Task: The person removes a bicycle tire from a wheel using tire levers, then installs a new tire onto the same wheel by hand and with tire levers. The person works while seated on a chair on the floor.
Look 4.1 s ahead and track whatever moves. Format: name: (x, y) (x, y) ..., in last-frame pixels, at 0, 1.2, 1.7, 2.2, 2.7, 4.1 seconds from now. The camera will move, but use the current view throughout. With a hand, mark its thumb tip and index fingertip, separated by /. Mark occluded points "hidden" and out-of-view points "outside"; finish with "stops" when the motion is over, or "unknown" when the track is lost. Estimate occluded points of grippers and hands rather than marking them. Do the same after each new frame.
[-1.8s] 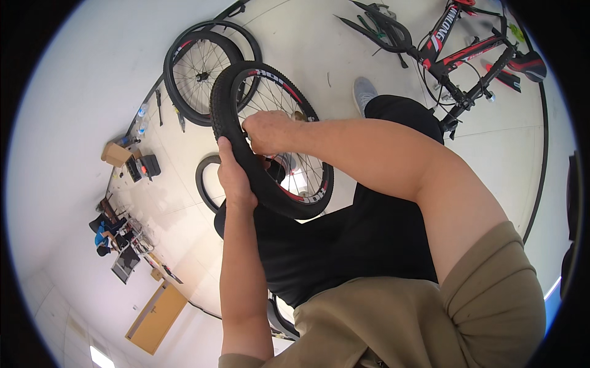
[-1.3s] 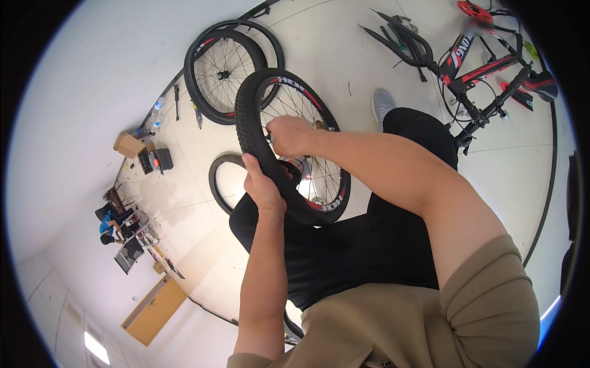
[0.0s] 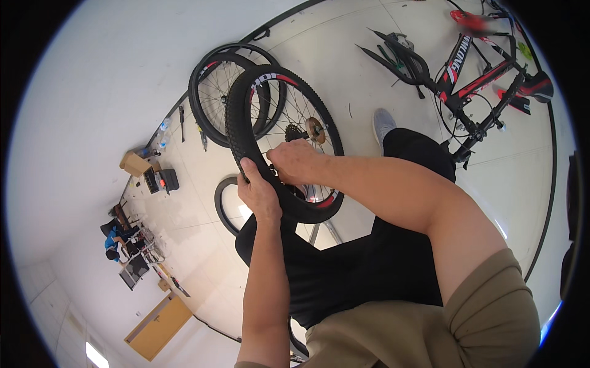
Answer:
bicycle rear wheel with knobby black tire: (284, 144) (293, 162) (297, 158) (298, 163) (298, 165) (283, 144)
grey-handled metal prying tool: (273, 167) (273, 177) (273, 154) (271, 152) (274, 154) (274, 168)
left hand: (244, 159)/(260, 164) (270, 216)/(279, 207) (254, 147)/(271, 154) (254, 158)/(267, 165) (262, 175)/(273, 180) (246, 185)/(245, 178)
right hand: (286, 172)/(283, 164) (283, 183)/(278, 175) (283, 164)/(281, 153) (287, 153)/(279, 150) (288, 160)/(283, 155) (283, 174)/(273, 166)

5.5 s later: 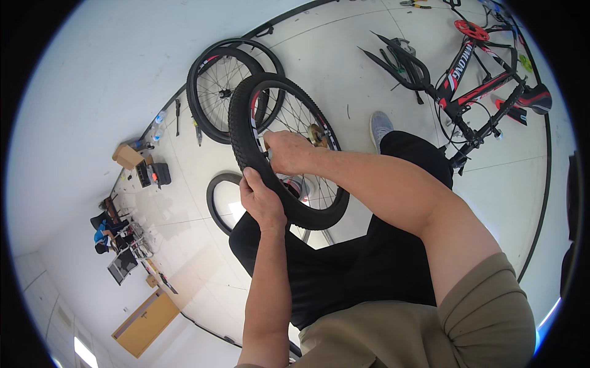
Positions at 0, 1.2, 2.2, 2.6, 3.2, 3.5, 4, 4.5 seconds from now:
bicycle rear wheel with knobby black tire: (289, 151) (295, 163) (279, 140) (278, 143) (277, 147) (281, 148) (285, 149) (286, 152)
grey-handled metal prying tool: (268, 155) (272, 162) (278, 179) (280, 178) (275, 169) (271, 156) (271, 151) (271, 150)
left hand: (246, 168)/(262, 172) (244, 161)/(247, 155) (242, 142)/(232, 145) (232, 145)/(239, 145) (228, 151)/(238, 149) (239, 157)/(246, 154) (247, 164)/(256, 161) (254, 172)/(258, 168)
right hand: (272, 165)/(274, 148) (288, 167)/(276, 163) (292, 180)/(289, 174) (294, 179)/(292, 175) (285, 173)/(285, 168) (278, 163)/(282, 158) (279, 158)/(281, 152) (282, 156)/(282, 151)

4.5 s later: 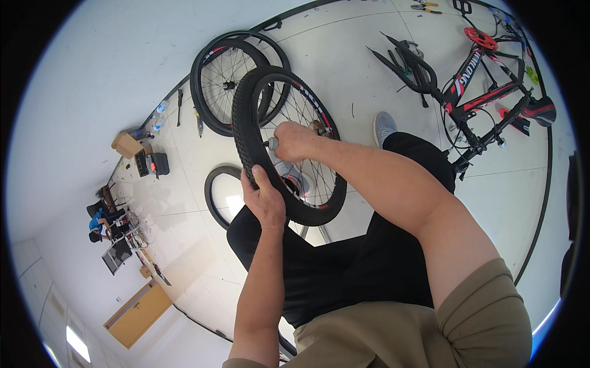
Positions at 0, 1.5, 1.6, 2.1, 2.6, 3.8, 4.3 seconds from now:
bicycle rear wheel with knobby black tire: (289, 146) (296, 161) (296, 158) (284, 131) (286, 134) (288, 141) (293, 143)
grey-handled metal prying tool: (274, 144) (277, 164) (274, 158) (281, 167) (285, 170) (276, 150) (275, 139)
left hand: (256, 166)/(260, 162) (250, 140)/(260, 148) (249, 129)/(260, 142) (251, 143)/(258, 149) (247, 124)/(248, 133) (248, 146)/(259, 149) (260, 154)/(266, 156)
right hand: (284, 150)/(285, 146) (289, 174)/(294, 168) (284, 169)/(290, 163) (296, 170)/(294, 167) (298, 170)/(297, 167) (287, 156)/(286, 147) (287, 144)/(286, 136)

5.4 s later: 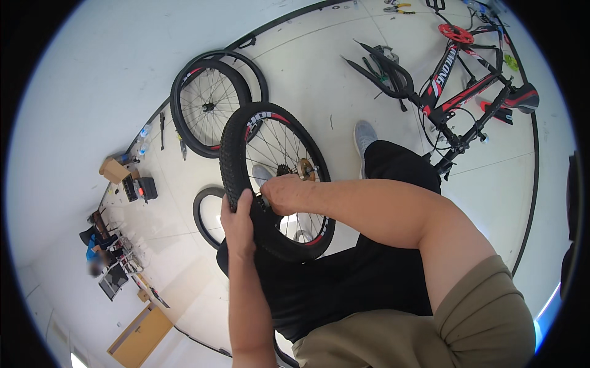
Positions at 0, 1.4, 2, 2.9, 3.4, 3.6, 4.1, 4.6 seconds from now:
bicycle rear wheel with knobby black tire: (277, 180) (271, 171) (275, 174) (264, 154) (266, 161) (266, 164) (276, 170) (278, 175)
grey-handled metal prying tool: (264, 198) (260, 183) (258, 172) (261, 177) (262, 188) (260, 182) (257, 156) (255, 155)
left hand: (247, 192)/(244, 190) (226, 175)/(238, 179) (238, 185)/(243, 187) (271, 203)/(255, 196) (226, 155)/(224, 158) (228, 162)/(227, 164) (251, 183)/(242, 181) (254, 199)/(244, 195)
right hand: (280, 204)/(277, 199) (265, 194)/(269, 182) (267, 178)/(267, 170) (272, 181)/(252, 171) (270, 192)/(268, 185) (269, 187)/(268, 179) (266, 164)/(266, 158) (264, 163)/(264, 156)

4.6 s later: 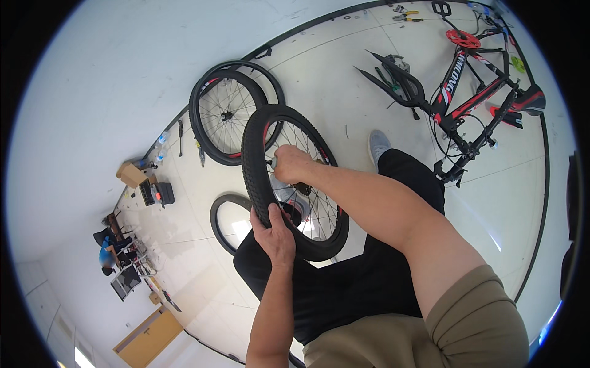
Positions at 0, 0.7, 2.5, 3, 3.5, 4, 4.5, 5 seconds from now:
bicycle rear wheel with knobby black tire: (296, 182) (290, 197) (295, 200) (295, 199) (296, 197) (298, 199) (292, 197) (274, 192)
grey-handled metal prying tool: (274, 163) (319, 143) (343, 200) (341, 201) (339, 201) (333, 197) (327, 211) (310, 180)
left hand: (273, 205)/(263, 201) (269, 219)/(259, 216) (300, 215)/(278, 204) (302, 218)/(280, 206) (303, 218)/(281, 204) (297, 212)/(293, 200) (277, 196)/(287, 182) (266, 188)/(275, 171)
right hand: (282, 170)/(283, 164) (320, 157)/(323, 152) (345, 198)/(344, 206) (343, 201)/(343, 207) (342, 201)/(342, 208) (329, 210)/(336, 210) (319, 226)/(325, 206) (319, 194)/(306, 173)

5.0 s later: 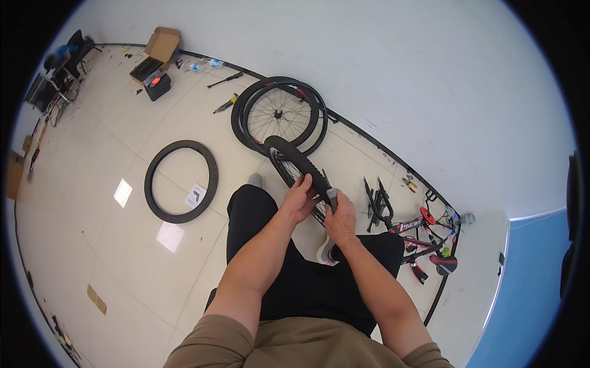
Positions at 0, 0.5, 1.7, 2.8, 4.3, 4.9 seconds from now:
bicycle rear wheel with knobby black tire: (301, 180) (311, 184) (334, 203) stops
grey-handled metal prying tool: (333, 196) (353, 188) (328, 219) (331, 210) (351, 212) (346, 211)
left hand: (308, 173)/(314, 172) (309, 187)/(293, 176) (307, 216)/(300, 208) (322, 216)/(318, 194) (327, 229)/(325, 212) (323, 229)/(320, 218)
right hand: (327, 208)/(336, 190) (354, 201)/(354, 180) (312, 223)/(316, 221) (324, 203)/(321, 203) (348, 205)/(340, 210) (337, 203)/(330, 209)

